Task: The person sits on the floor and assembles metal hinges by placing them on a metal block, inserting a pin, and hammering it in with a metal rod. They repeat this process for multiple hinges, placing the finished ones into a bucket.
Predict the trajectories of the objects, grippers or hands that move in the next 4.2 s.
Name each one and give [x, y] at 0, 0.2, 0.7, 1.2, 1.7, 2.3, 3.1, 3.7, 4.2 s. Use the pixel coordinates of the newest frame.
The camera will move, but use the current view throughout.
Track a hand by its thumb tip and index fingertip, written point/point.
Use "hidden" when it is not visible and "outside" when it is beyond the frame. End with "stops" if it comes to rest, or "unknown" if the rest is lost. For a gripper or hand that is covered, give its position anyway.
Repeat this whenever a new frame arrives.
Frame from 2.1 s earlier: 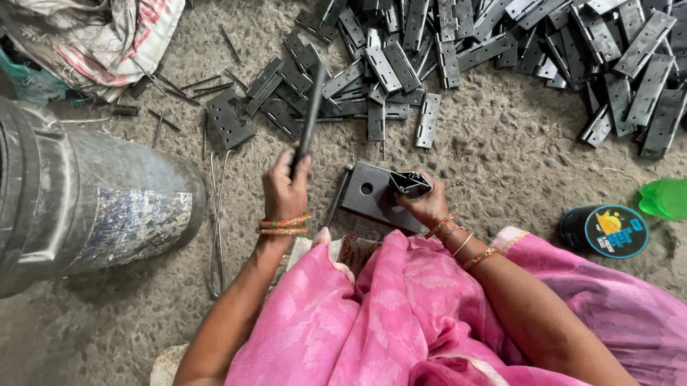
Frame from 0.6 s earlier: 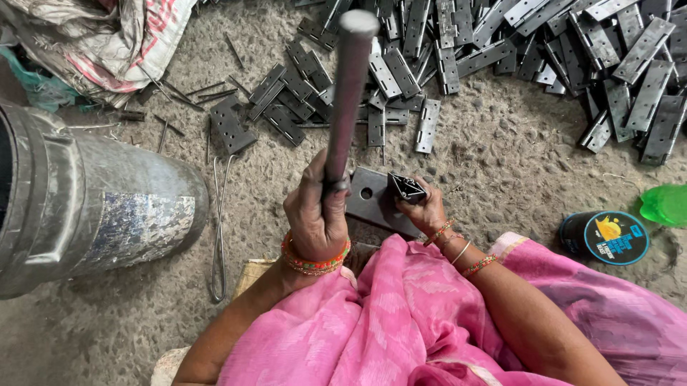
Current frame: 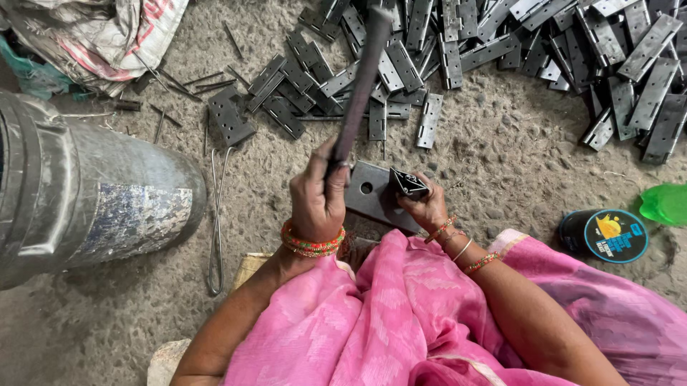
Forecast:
plain steel rod: [359, 94] [398, 169] [384, 129] [393, 156] [387, 171] [392, 184] [386, 172] [388, 173] [355, 168]
left hand: [341, 173]/[340, 151] [372, 196]/[369, 173] [363, 193]/[359, 167] [370, 201]/[370, 184] [372, 200]/[369, 189] [375, 211]/[373, 198] [369, 212]/[366, 191] [367, 211]/[363, 191] [351, 195]/[353, 197]

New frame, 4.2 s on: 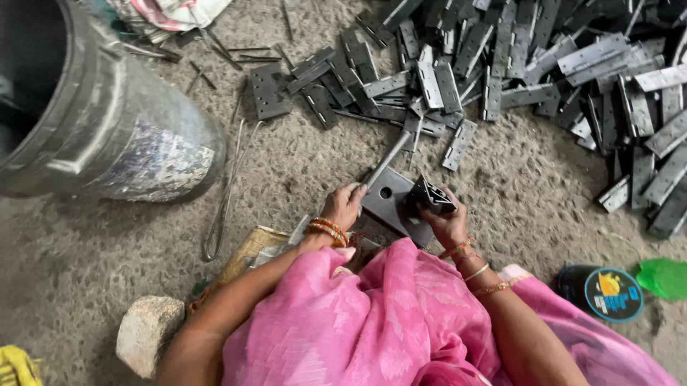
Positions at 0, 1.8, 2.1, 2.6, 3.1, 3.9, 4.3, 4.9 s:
plain steel rod: [384, 163] [317, 162] [317, 162] [317, 162] [317, 162] [317, 162] [325, 160] [320, 168]
bunch of steel hinges: [432, 197] hidden [506, 153] [455, 158] [411, 120] hidden hidden hidden
steel butt hinge: hidden hidden [392, 163] [377, 176] [377, 176] [377, 176] [377, 176] [390, 180]
left hand: [368, 190]/[368, 194] [416, 182]/[412, 160] [403, 184]/[392, 172] [433, 189]/[427, 171] [393, 159]/[397, 155] [306, 116]/[307, 118] [323, 189]/[312, 181] [313, 195]/[303, 182]

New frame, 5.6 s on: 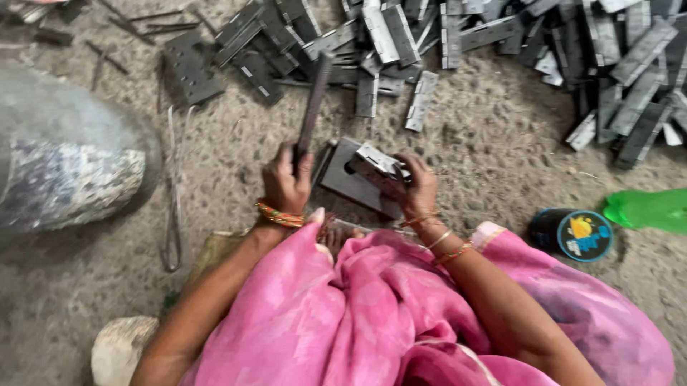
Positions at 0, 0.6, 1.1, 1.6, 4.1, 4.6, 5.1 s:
plain steel rod: [310, 116] [343, 148] [301, 168] [303, 172] hidden hidden hidden
steel butt hinge: [380, 169] [403, 89] [408, 88] [404, 83] hidden hidden hidden
left hand: [308, 156]/[301, 157] [338, 171]/[321, 179] [302, 183]/[289, 192] [302, 189]/[291, 195] [246, 106]/[237, 103] [353, 118]/[342, 108] [370, 113]/[363, 111]
right hand: [399, 170]/[397, 155] [431, 164]/[428, 154] [418, 110]/[435, 75] [413, 98]/[422, 74] unknown

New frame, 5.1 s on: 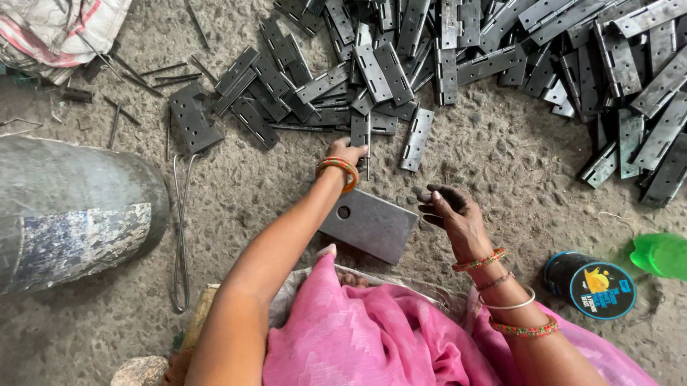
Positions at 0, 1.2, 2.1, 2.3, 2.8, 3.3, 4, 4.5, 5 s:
steel butt hinge with protruding pin: [360, 130] [400, 209] [425, 203] [451, 201] [464, 197] [456, 196] stops
dark steel butt hinge: [255, 122] [255, 122] [255, 122] [253, 120] [271, 153] [295, 130] [397, 212] [430, 200] [389, 168]
left hand: [370, 147]/[364, 144] [398, 225]/[376, 222] [305, 146]/[294, 151] [281, 127]/[254, 127] [279, 166]/[275, 165] [313, 154]/[304, 148] [384, 230]/[379, 218] [316, 211]/[304, 201] [304, 226]/[296, 216]
right hand: [437, 195]/[428, 188] [407, 204]/[403, 203] [449, 198]/[446, 194] [458, 197]/[460, 188] [474, 193]/[482, 178] [455, 185]/[460, 168] [409, 204]/[402, 202] [445, 177]/[427, 183] [396, 174]/[400, 147]

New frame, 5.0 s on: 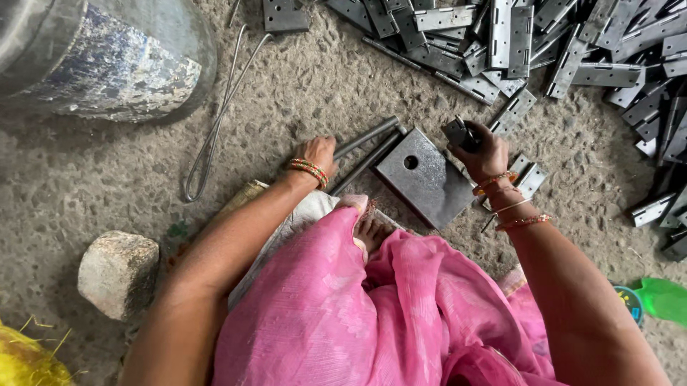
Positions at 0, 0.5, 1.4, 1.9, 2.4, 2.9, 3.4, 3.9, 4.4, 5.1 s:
plain steel rod: [352, 145] [327, 128] stops
long steel bolt with a head: [367, 162] [372, 158] [484, 91] [533, 62] [398, 117] [402, 142] [433, 121] [407, 138] [380, 137] [373, 143]
dark steel butt hinge: [460, 134] [446, 137] [447, 144] [455, 157] [436, 155] [431, 171] [437, 169] [430, 170] [426, 164] [517, 189]
left hand: [333, 160]/[328, 147] [353, 171]/[341, 157] [426, 118]/[433, 94] [459, 105]/[468, 70] [380, 133]/[376, 131] [396, 148]/[386, 126] [396, 152]/[389, 144] [377, 159]/[364, 153] [361, 150]/[347, 152] [359, 144]/[350, 135]
right hand: [449, 144]/[465, 119] [436, 150]/[450, 121] [443, 151]/[449, 139] [439, 157]/[444, 146] [432, 168]/[446, 150] [433, 181]/[444, 175] [433, 185]/[439, 184] [429, 187]/[445, 173] [427, 174]/[446, 155] [513, 203]/[521, 203]

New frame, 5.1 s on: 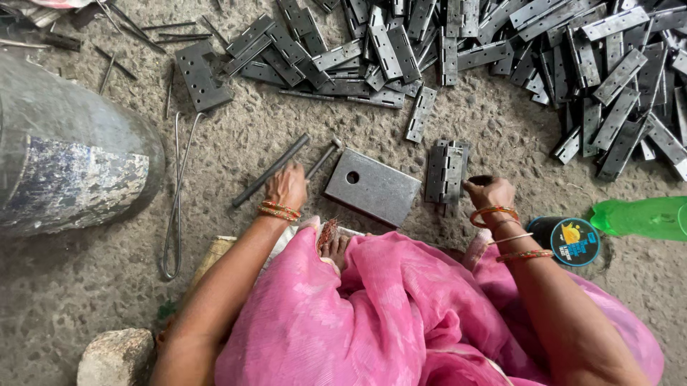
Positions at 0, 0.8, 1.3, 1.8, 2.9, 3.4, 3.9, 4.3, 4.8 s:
long steel bolt with a head: [319, 166] [319, 166] [319, 166] [319, 166] [319, 166] [309, 165] [382, 71] [351, 115] [332, 148]
shiny steel butt hinge: [421, 114] [415, 119] [365, 128] [355, 162] [385, 146] [384, 151] [394, 155] [380, 157] [379, 163]
left hand: [310, 177]/[300, 172] [406, 148]/[399, 111] [366, 136]/[359, 133] [339, 180]/[335, 172] [295, 188]/[295, 183] [306, 180]/[299, 176] [364, 122]/[357, 111] [353, 128]/[345, 134] [333, 162]/[327, 167]
right hand: [465, 183]/[473, 181] [434, 186]/[434, 177] [414, 184]/[412, 178] [399, 194]/[398, 188] [387, 163]/[389, 134] [389, 159]/[385, 137] [393, 155]/[394, 144] [392, 160]/[391, 150] [389, 176]/[392, 156]

